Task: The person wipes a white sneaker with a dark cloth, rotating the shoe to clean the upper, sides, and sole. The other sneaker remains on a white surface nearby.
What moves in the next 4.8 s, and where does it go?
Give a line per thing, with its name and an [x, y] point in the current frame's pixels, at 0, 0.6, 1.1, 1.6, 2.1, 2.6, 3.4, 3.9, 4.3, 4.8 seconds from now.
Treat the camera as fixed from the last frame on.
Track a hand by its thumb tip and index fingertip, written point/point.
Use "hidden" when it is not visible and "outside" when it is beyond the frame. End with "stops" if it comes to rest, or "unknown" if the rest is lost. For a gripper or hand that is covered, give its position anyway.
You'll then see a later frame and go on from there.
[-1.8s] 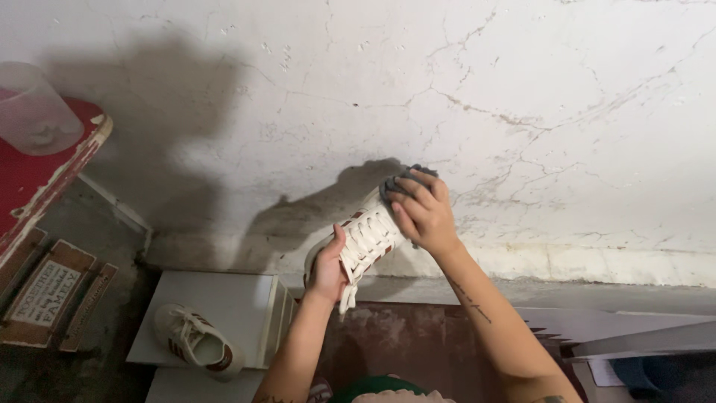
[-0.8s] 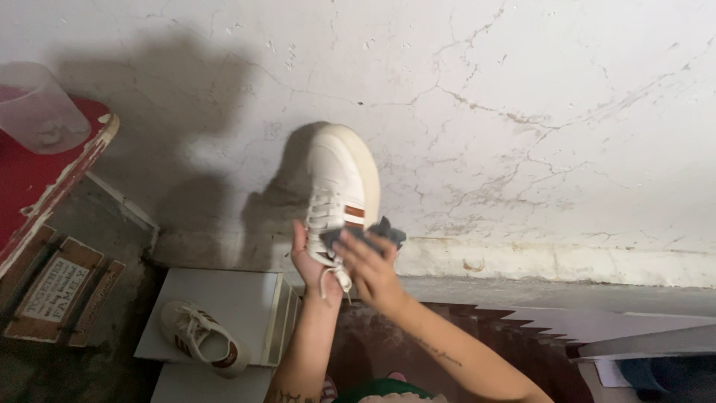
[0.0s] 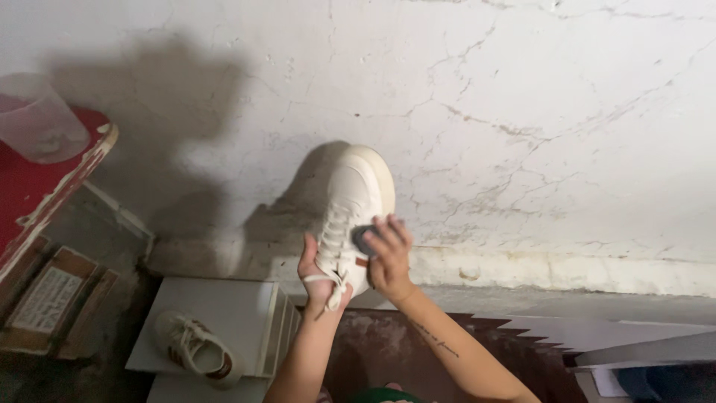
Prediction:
white sneaker with brown stripes: [352, 218] [368, 230] [361, 233] [347, 239] [368, 226] [318, 216] [298, 216] [294, 217] [315, 223] [334, 216]
dark gray cloth: [368, 238] [415, 187] [411, 191] [397, 192] [414, 210] [363, 255] [371, 254] [360, 231] [372, 269] [399, 235]
left hand: [309, 236]/[343, 220] [336, 240]/[364, 223] [343, 251]/[364, 236] [346, 247]/[368, 238] [320, 235]/[355, 220] [274, 237]/[298, 215] [271, 242]/[284, 219] [276, 239]/[291, 217] [300, 242]/[316, 220] [284, 237]/[304, 218]
right hand: [376, 250]/[366, 232] [414, 200]/[408, 179] [410, 199]/[402, 187] [385, 203]/[383, 198] [420, 201]/[423, 178] [363, 277]/[352, 258] [375, 271]/[358, 264] [342, 265]/[339, 240] [389, 238]/[360, 231] [426, 209]/[400, 206]

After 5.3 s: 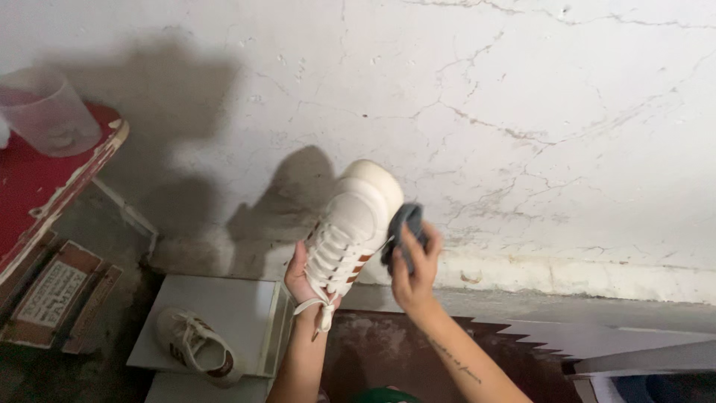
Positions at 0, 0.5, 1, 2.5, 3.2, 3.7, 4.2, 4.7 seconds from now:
white sneaker with brown stripes: [350, 231] [361, 241] [367, 245] [376, 227] [383, 219] [377, 215] [380, 225] [380, 227]
dark gray cloth: [404, 235] [425, 259] [477, 253] [427, 242] [386, 258] [379, 258] [477, 231] [467, 230]
left hand: [298, 241]/[325, 224] [318, 259]/[333, 230] [332, 264]/[340, 235] [300, 236]/[358, 216] [292, 229]/[363, 208] [290, 228]/[357, 205] [317, 252]/[371, 218] [327, 254]/[374, 216]
right hand: [399, 248]/[399, 223] [429, 265]/[432, 237] [489, 273]/[496, 247] [427, 254]/[418, 243] [371, 288]/[364, 263] [382, 285]/[378, 269] [480, 229]/[479, 217] [458, 239]/[459, 219]

